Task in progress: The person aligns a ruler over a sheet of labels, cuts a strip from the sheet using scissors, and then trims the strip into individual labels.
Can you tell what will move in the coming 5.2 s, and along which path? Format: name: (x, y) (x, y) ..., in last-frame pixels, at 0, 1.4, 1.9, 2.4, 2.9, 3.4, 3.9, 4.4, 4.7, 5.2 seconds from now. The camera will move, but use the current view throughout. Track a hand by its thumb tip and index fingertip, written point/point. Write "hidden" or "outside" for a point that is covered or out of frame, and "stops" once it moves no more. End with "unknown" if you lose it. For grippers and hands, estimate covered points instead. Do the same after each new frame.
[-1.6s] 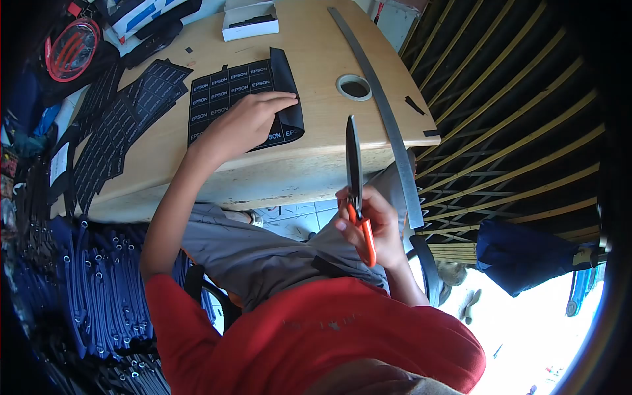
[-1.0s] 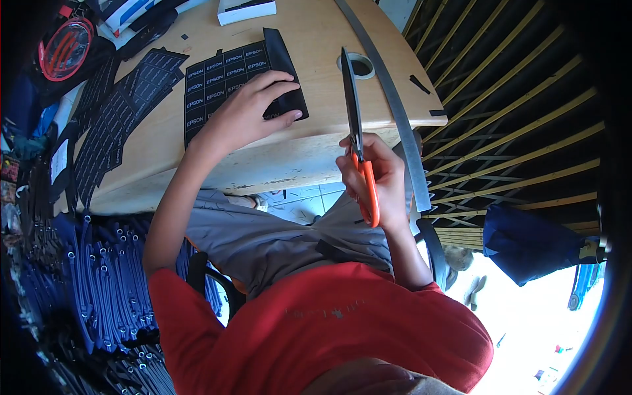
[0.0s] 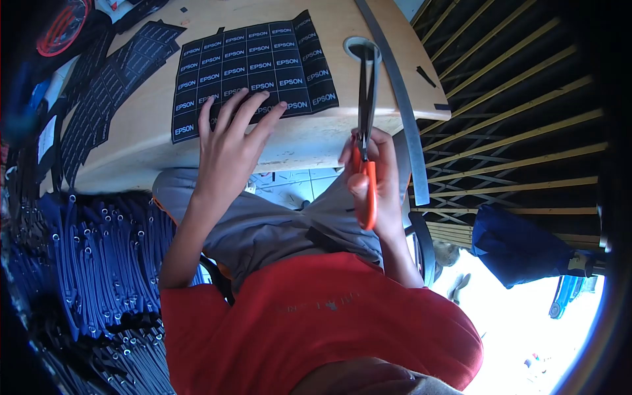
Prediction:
orange-handled scissors: (364, 153) (357, 205) (345, 209) (344, 203) (340, 203) (339, 208) (340, 210) (343, 201) stops
black EPSON label sheet: (252, 75) (262, 93) (260, 115) (257, 130) (245, 97) (266, 97) (260, 106) (271, 111) (276, 115) (276, 119)
left hand: (263, 133)/(278, 105) (297, 127)/(319, 148) (312, 133)/(319, 154) (317, 145)/(318, 146) (299, 115)/(299, 140) (320, 126)/(320, 147) (315, 128)/(318, 147) (326, 138)/(329, 149) (329, 143)/(334, 150) (331, 148)/(335, 152)
right hand: (352, 171)/(354, 132) (359, 210)/(343, 205) (336, 211)/(338, 210) (334, 208)/(337, 205) (329, 209)/(331, 208) (332, 212)/(333, 216) (332, 212)/(335, 216) (335, 203)/(336, 210) (339, 201)/(335, 206) (340, 201)/(335, 207)

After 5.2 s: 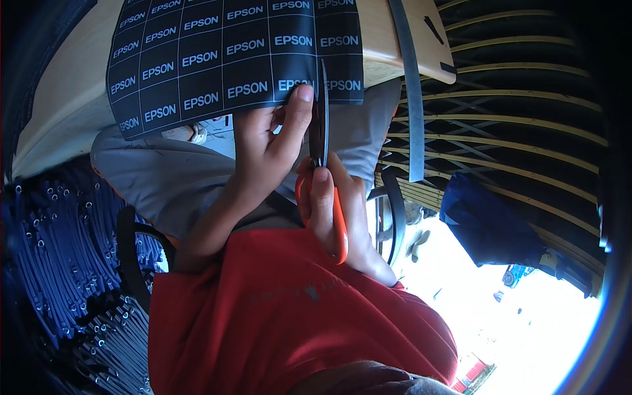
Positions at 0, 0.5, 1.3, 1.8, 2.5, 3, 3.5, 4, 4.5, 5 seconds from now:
orange-handled scissors: (321, 163) (321, 163) (321, 164) (321, 165) (318, 165) (315, 166) (313, 166) (324, 153) (330, 149) (332, 150)
black EPSON label sheet: (229, 51) (227, 53) (227, 56) (227, 60) (225, 62) (219, 61) (218, 62) (235, 63) (241, 64) (242, 67)
left hand: (308, 96)/(312, 102) (306, 95)/(310, 105) (307, 99)/(310, 106) (306, 100)/(311, 104) (303, 98)/(306, 100) (299, 96)/(305, 103) (295, 93)/(301, 110) (308, 116)/(311, 111) (316, 125)/(317, 121) (316, 130)/(318, 121)
right hand: (314, 169)/(306, 174) (314, 172)/(305, 176) (315, 172)/(305, 180) (314, 171)/(307, 181) (311, 174)/(306, 178) (310, 176)/(302, 175) (307, 178)/(306, 175) (316, 159)/(313, 171) (323, 154)/(320, 167) (324, 155)/(319, 164)

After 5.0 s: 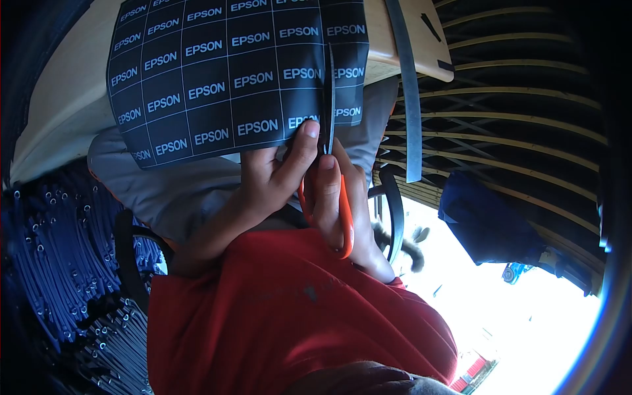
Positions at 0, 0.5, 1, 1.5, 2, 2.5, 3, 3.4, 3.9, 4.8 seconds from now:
orange-handled scissors: (327, 151) (326, 151) (326, 151) (326, 151) (325, 151) (324, 152) (322, 151) (315, 164) (310, 168) (318, 140)
black EPSON label sheet: (234, 69) (232, 72) (232, 72) (233, 73) (232, 74) (230, 76) (225, 79) (201, 70) (191, 63) (217, 78)
left hand: (310, 132)/(313, 123) (310, 129)/(312, 129) (312, 131)/(314, 130) (313, 133)/(315, 129) (311, 138)/(314, 126) (310, 141)/(314, 129) (280, 121)/(297, 114) (258, 91)/(264, 99) (242, 92)/(246, 96) (278, 127)/(280, 114)
right hand: (319, 157)/(314, 166) (318, 158)/(314, 164) (319, 156)/(315, 167) (318, 157)/(314, 166) (315, 158)/(312, 167) (312, 157)/(311, 166) (318, 154)/(305, 171) (318, 183)/(306, 182) (333, 213)/(301, 183) (317, 146)/(304, 154)

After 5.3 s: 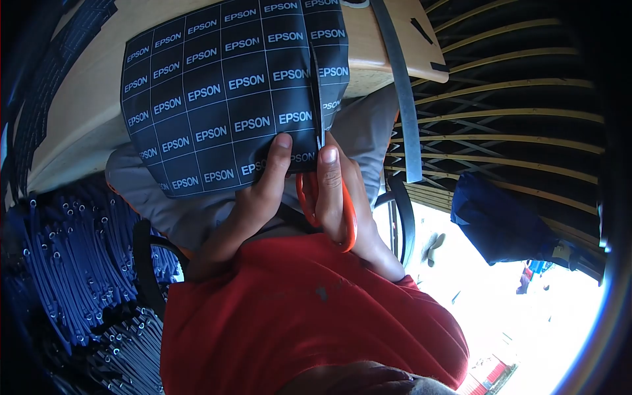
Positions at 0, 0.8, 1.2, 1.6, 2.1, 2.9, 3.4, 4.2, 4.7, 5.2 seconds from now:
orange-handled scissors: (322, 144) (321, 144) (320, 145) (319, 144) (319, 144) (319, 141) (329, 132) (334, 128) (330, 126) (331, 124)
black EPSON label sheet: (228, 97) (229, 99) (229, 102) (229, 104) (230, 104) (227, 107) (239, 110) stops
left hand: (282, 138)/(287, 124) (285, 144)/(285, 130) (285, 145)/(285, 130) (286, 146)/(286, 131) (287, 146)/(288, 134) (289, 152)/(290, 135) (303, 158)/(309, 133) (300, 160)/(304, 132) stops
right hand: (319, 146)/(310, 162) (314, 147)/(310, 165) (317, 147)/(311, 164) (315, 147)/(310, 166) (319, 146)/(311, 167) (322, 142)/(307, 162) (333, 130)/(314, 155) (338, 128)/(320, 147) (328, 128)/(317, 148) (333, 128)/(319, 146)

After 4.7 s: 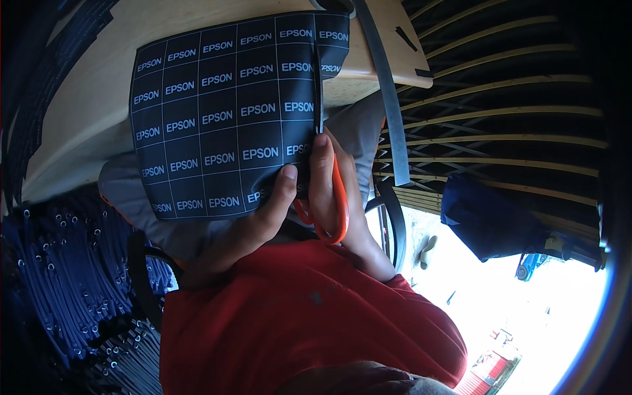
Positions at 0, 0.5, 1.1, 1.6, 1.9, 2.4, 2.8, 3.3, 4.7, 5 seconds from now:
orange-handled scissors: (320, 134) (321, 132) (322, 132) (333, 122) (335, 119) (335, 117) (336, 113) (336, 108) stops
left hand: (288, 169)/(293, 139) (288, 171)/(292, 140) (287, 177)/(291, 141) (303, 179)/(309, 141) (306, 183)/(312, 142) (308, 186)/(313, 142) (306, 191)/(312, 143) (316, 193)/(321, 152) (310, 191)/(312, 159) (300, 191)/(301, 160)
right hand: (318, 137)/(308, 155) (322, 136)/(309, 154) (334, 138)/(298, 142) (346, 121)/(308, 131) (349, 114)/(312, 130) (350, 116)/(310, 127) (360, 115)/(305, 93) (352, 105)/(312, 111) (355, 102)/(318, 124) (361, 97)/(310, 115)

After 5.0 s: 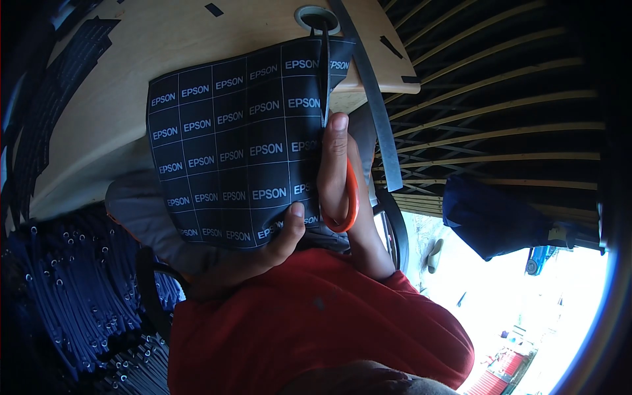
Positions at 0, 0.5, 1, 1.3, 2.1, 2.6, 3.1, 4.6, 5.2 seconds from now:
orange-handled scissors: (326, 122) (321, 118) (314, 101) (314, 97) (314, 98) (320, 107) (315, 105) stops
black EPSON label sheet: (240, 148) (236, 144) (228, 137) (226, 134) (214, 138) (220, 131) (212, 134) (176, 122) (136, 92)
left hand: (297, 203)/(297, 174) (300, 199)/(299, 172) (293, 194)/(291, 170) (293, 193)/(290, 171) (290, 184)/(286, 169) (279, 182)/(275, 169) (275, 179)/(271, 164) (241, 139)/(247, 142) (291, 158)/(276, 136)
right hand: (345, 111)/(302, 131) (335, 107)/(307, 135) (328, 90)/(311, 89) (327, 85)/(318, 74) (320, 88)/(318, 74) (326, 90)/(310, 125) (319, 92)/(307, 132) (312, 85)/(299, 124) (320, 80)/(302, 119)

